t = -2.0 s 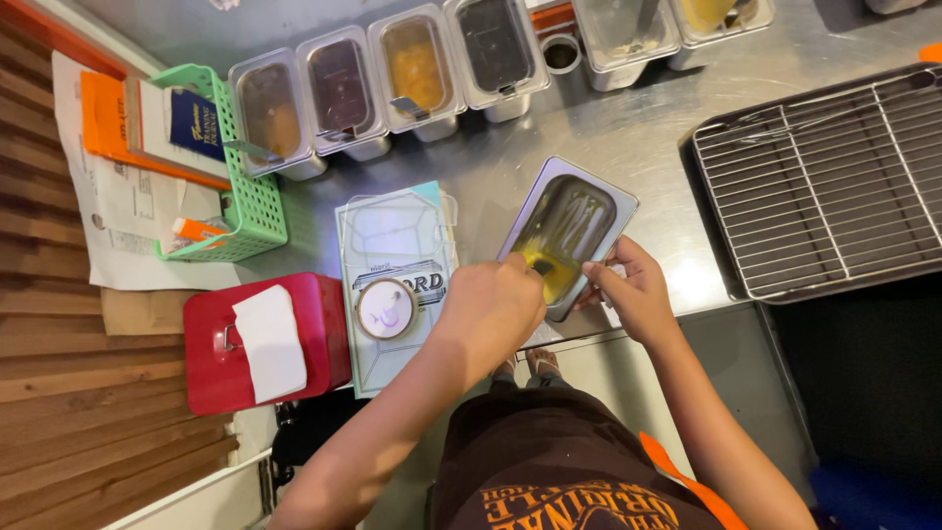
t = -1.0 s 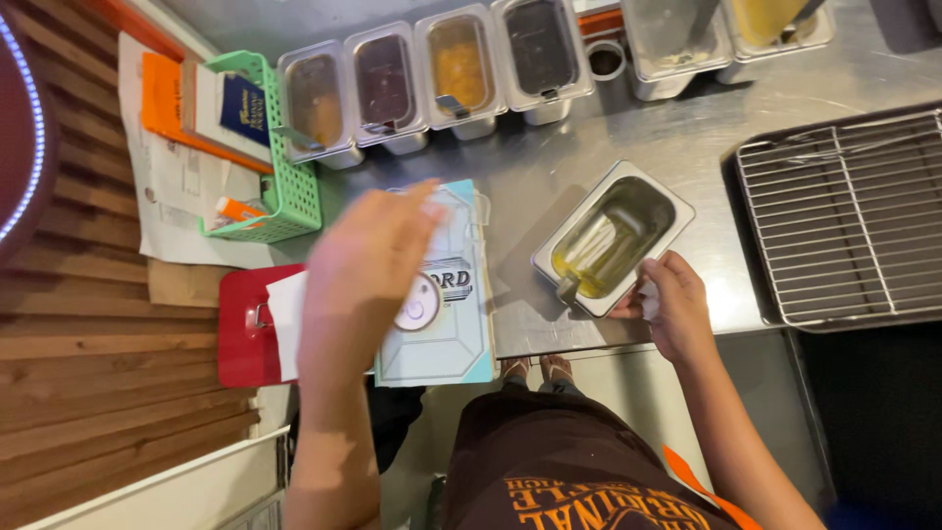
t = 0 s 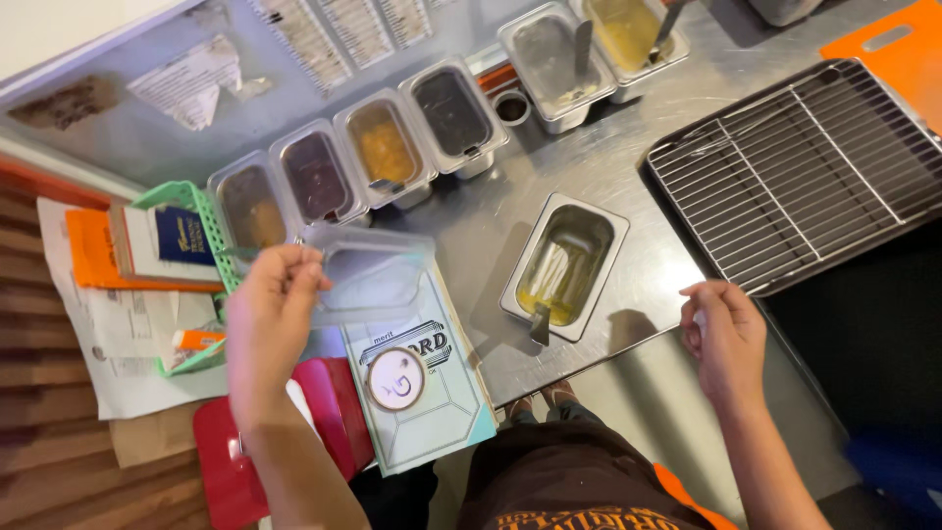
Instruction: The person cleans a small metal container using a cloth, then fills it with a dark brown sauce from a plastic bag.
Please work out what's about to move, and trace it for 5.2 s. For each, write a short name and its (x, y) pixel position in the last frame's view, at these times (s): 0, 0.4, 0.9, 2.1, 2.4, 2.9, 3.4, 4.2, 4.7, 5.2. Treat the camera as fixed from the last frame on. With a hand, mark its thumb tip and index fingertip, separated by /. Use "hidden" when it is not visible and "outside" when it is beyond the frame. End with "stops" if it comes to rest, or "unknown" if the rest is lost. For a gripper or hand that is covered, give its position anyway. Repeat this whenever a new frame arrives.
metal container of pale yellow liquid: (565, 266) (565, 266) (565, 266) (817, 27) outside outside outside outside stops
clear plastic lid: (361, 275) (589, 227) (570, 249) (813, 23) outside outside outside outside stops
metal serving utensil: (540, 322) (540, 322) (540, 322) (845, 93) hidden hidden hidden outside stops
metal container of dark brown sauce: hidden hidden hidden outside outside outside outside outside outside (629, 254)
clear plastic lid: hidden hidden hidden outside outside outside outside outside outside (616, 261)
metal serving utensil: hidden hidden hidden outside outside outside outside outside outside (668, 320)
crumpled white tissue: (698, 318) (668, 278) hidden (910, 45) outside hidden hidden (832, 2) outside (815, 202)
left hand: (312, 272)/(313, 260) (515, 147)/(514, 135) (540, 232)/(538, 210) (781, 71)/(781, 54) (738, 48)/(735, 37) (709, 51)/(710, 50) (700, 49)/(698, 49) (735, 137)/(746, 128) (696, 179)/(710, 169) (569, 258)/(555, 242)
right hand: (704, 289)/(686, 291) (698, 224)/(603, 249) (596, 291)/(588, 290) (869, 40)/(870, 10) (799, 3)/outside outside (768, 0)/outside outside outside (669, 300)/(660, 285)

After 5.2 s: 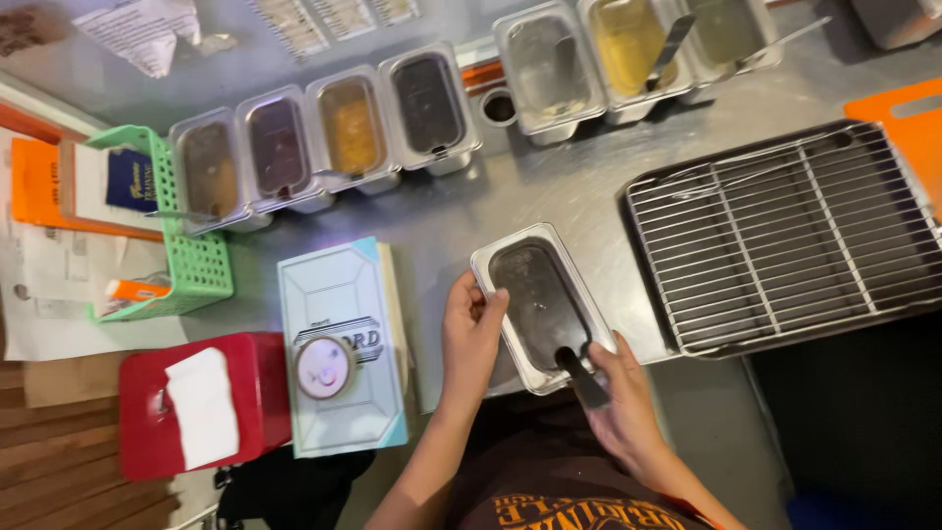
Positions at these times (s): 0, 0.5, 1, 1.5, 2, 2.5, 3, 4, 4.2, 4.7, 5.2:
metal container of dark brown sauce: (542, 308) (481, 309) stops
clear plastic lid: (540, 306) (466, 310) (466, 310) (476, 306) (524, 260) (623, 354) (614, 363) (615, 330) (602, 343) (605, 374) (596, 383)
metal serving utensil: (581, 377) (479, 385) stops
crumpled white tissue: (768, 282) (591, 353) (427, 305) (375, 349) (381, 324) (642, 334) (612, 390) (568, 469) (527, 381) (602, 356) (574, 410)
left hand: (499, 290)/(493, 269) (410, 285)/(392, 258) (421, 319)/(412, 314) (366, 369)/(360, 347) (398, 360)/(363, 325) (622, 354)/(642, 310) (603, 382)/(620, 355) (551, 446)/(559, 437) (534, 370)/(546, 364) (558, 359)/(599, 342) (550, 405)/(585, 398)
right hand: (597, 351)/(595, 331) (598, 342)/(594, 310) (495, 351)/(487, 283) (512, 354)/(493, 343) (618, 272)/(604, 275) (757, 369)/(725, 341) (750, 361)/(724, 339) (739, 255)/(697, 265) (704, 254)/(667, 266) (682, 270)/(647, 287) (651, 273)/(626, 287)

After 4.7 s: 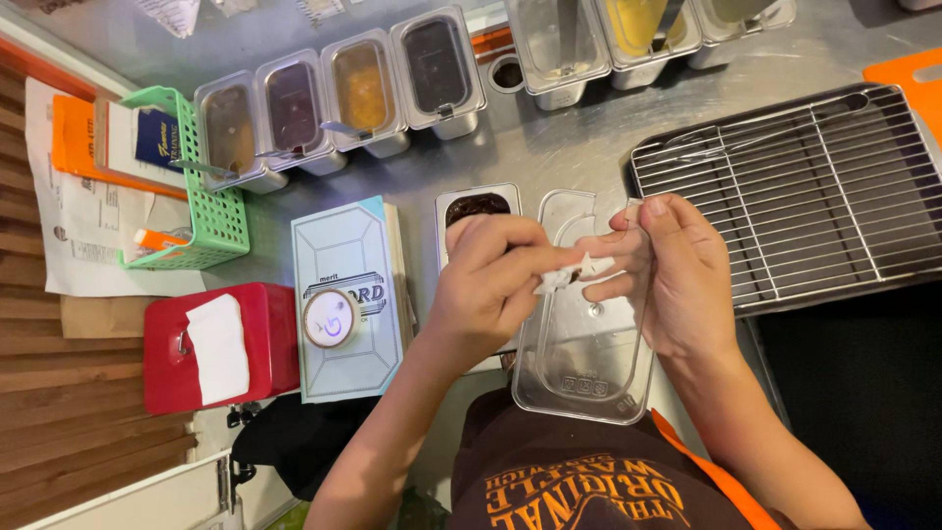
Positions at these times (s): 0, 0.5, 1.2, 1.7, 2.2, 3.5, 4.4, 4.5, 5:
clear plastic lid: (586, 308) (578, 319) (584, 260) (612, 256) (632, 253) (676, 240) (679, 227) (678, 227) (629, 283)
crumpled white tissue: (574, 272) (547, 326) (541, 365) (552, 275) (561, 314) (619, 331) (688, 236) (691, 235) (572, 205)
left hand: (535, 279)/(570, 255) (527, 326)/(556, 311) (529, 347)/(551, 335) (522, 290)/(537, 259) (538, 328)/(549, 305) (619, 349)/(601, 344) (704, 270)/(668, 274) (706, 269)/(671, 273) (554, 221)/(539, 198)
right hand: (659, 200)/(627, 219) (633, 208)/(609, 224) (683, 171)/(650, 182) (691, 210)/(611, 140) (744, 204)/(679, 133) (807, 256)/(724, 139) (753, 330)/(711, 171) (748, 326)/(716, 164) (746, 295)/(653, 173)

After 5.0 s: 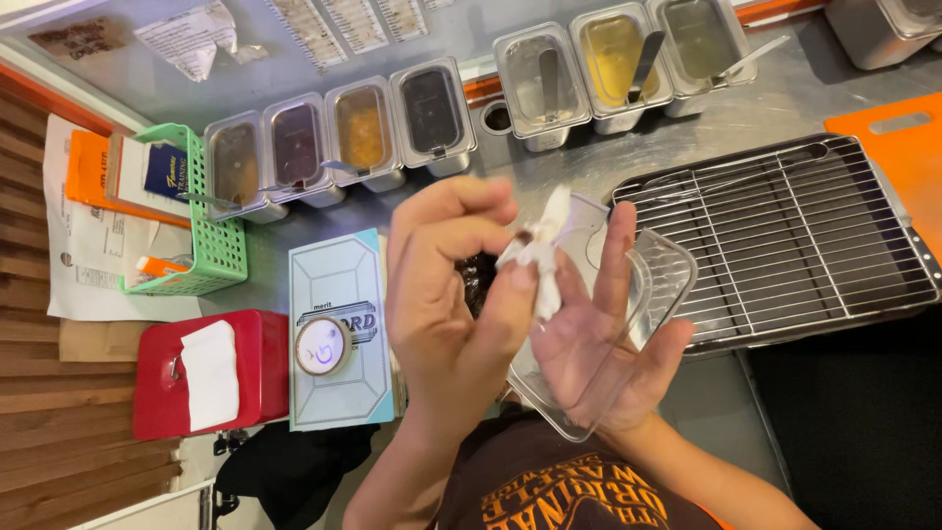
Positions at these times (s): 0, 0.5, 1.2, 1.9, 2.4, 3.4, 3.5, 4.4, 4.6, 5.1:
clear plastic lid: hidden hidden (561, 332) (572, 410) outside outside outside outside outside outside
crumpled white tissue: (539, 247) (559, 356) (579, 356) (572, 290) (427, 276) outside outside hidden hidden hidden
left hand: (524, 261)/(509, 241) (542, 341)/(547, 332) (570, 359)/(570, 329) (558, 303)/(560, 287) (413, 281)/(420, 246) outside outside outside outside (236, 362)/(206, 367)
right hand: (703, 330)/(623, 215) (702, 281)/(555, 215) (679, 310)/(537, 252) (630, 370)/(528, 311) (633, 320)/(482, 301) outside outside outside outside/(250, 512) (533, 428)/(391, 364)

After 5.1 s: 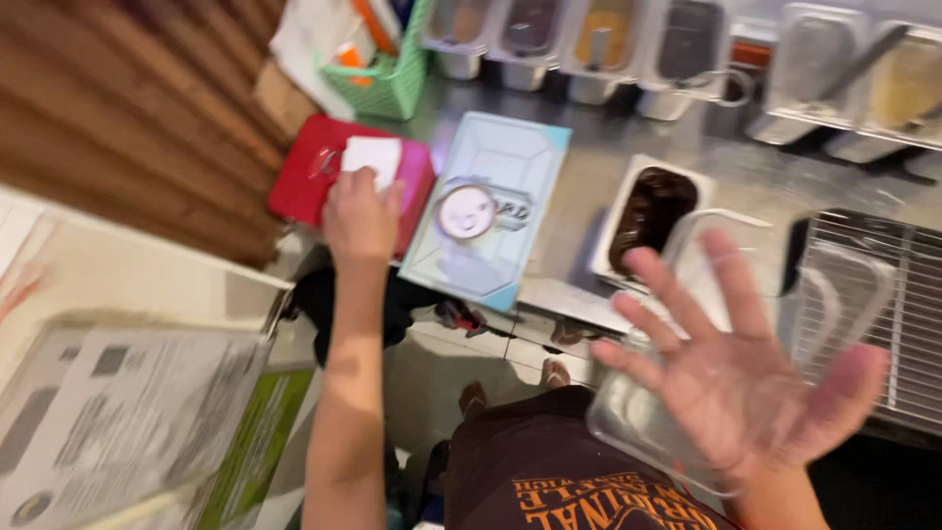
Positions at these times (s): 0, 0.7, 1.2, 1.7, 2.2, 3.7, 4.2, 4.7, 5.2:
metal container of dark brown sauce: (651, 224) (651, 224) (651, 224) (651, 224) (651, 224) (662, 224) (679, 205) (660, 220) (654, 223)
clear plastic lid: (736, 353) (750, 286) (736, 240) stops
metal serving utensil: (647, 278) (647, 278) (647, 278) (647, 278) (647, 278) (634, 272) (677, 271) (652, 289) (646, 293)
white paper napkin: (371, 162) (374, 177) (508, 109) (806, 137) (790, 149) (760, 157) (675, 111) (647, 181) (616, 247)
left hand: (400, 185)/(373, 176) (367, 177)/(363, 176) (474, 132)/(482, 109) (763, 114)/(758, 4) (782, 178)/(839, 61) (727, 163)/(749, 161) (645, 113)/(673, 96) (619, 197)/(637, 187) (603, 236)/(614, 232)
right hand: (902, 351)/(708, 235) (840, 257)/(775, 240) (751, 270)/(773, 219) (832, 181)/(815, 111) (826, 161)/(763, 136) (630, 287)/(706, 219) (638, 270)/(727, 210) (620, 271)/(649, 251) (622, 284)/(639, 272)

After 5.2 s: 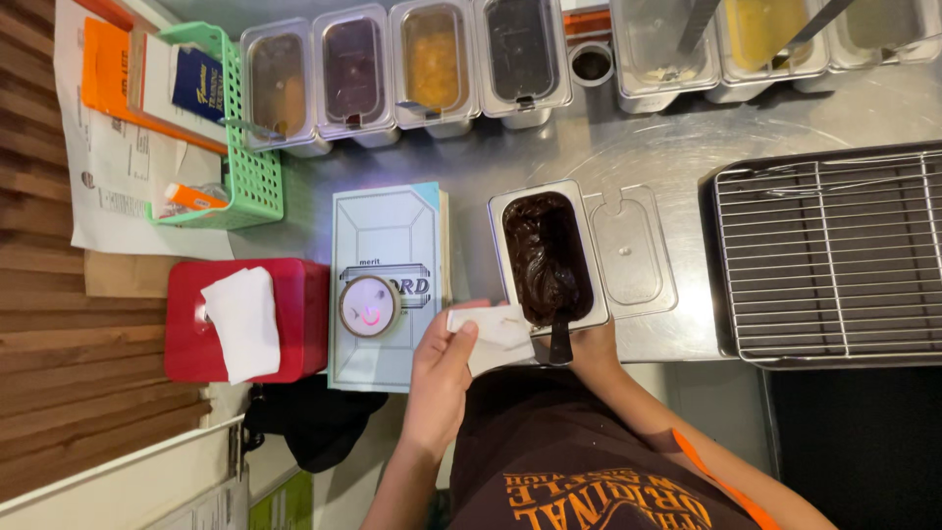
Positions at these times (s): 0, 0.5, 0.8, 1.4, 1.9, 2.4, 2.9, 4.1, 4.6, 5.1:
metal container of dark brown sauce: (548, 258) (549, 259) (546, 265) (545, 263) (546, 261) (546, 261) (546, 261) (558, 259) (661, 361) (638, 410)
metal serving utensil: (561, 337) (560, 333) (537, 338) (535, 344) (546, 341) (546, 341) (546, 341) hidden hidden hidden
white paper napkin: (493, 336) (486, 346) (492, 320) (539, 375) (650, 383) (630, 373) (446, 343) hidden hidden hidden
left hand: (478, 327)/(492, 312) (468, 352)/(492, 346) (488, 344)/(491, 310) (529, 377)/(527, 363) (643, 372)/(632, 368) (605, 387)/(603, 368) (426, 352)/(426, 339) (563, 311)/(564, 307) (667, 337)/(673, 316) (725, 339)/(730, 303)
right hand: (539, 329)/(552, 309) (543, 330)/(551, 309) (545, 334)/(554, 303) (559, 335)/(567, 302) (662, 375)/(655, 348) (635, 367)/(635, 331) (610, 333)/(599, 314) (561, 314)/(608, 269) (711, 384)/(678, 292) (695, 371)/(637, 299)

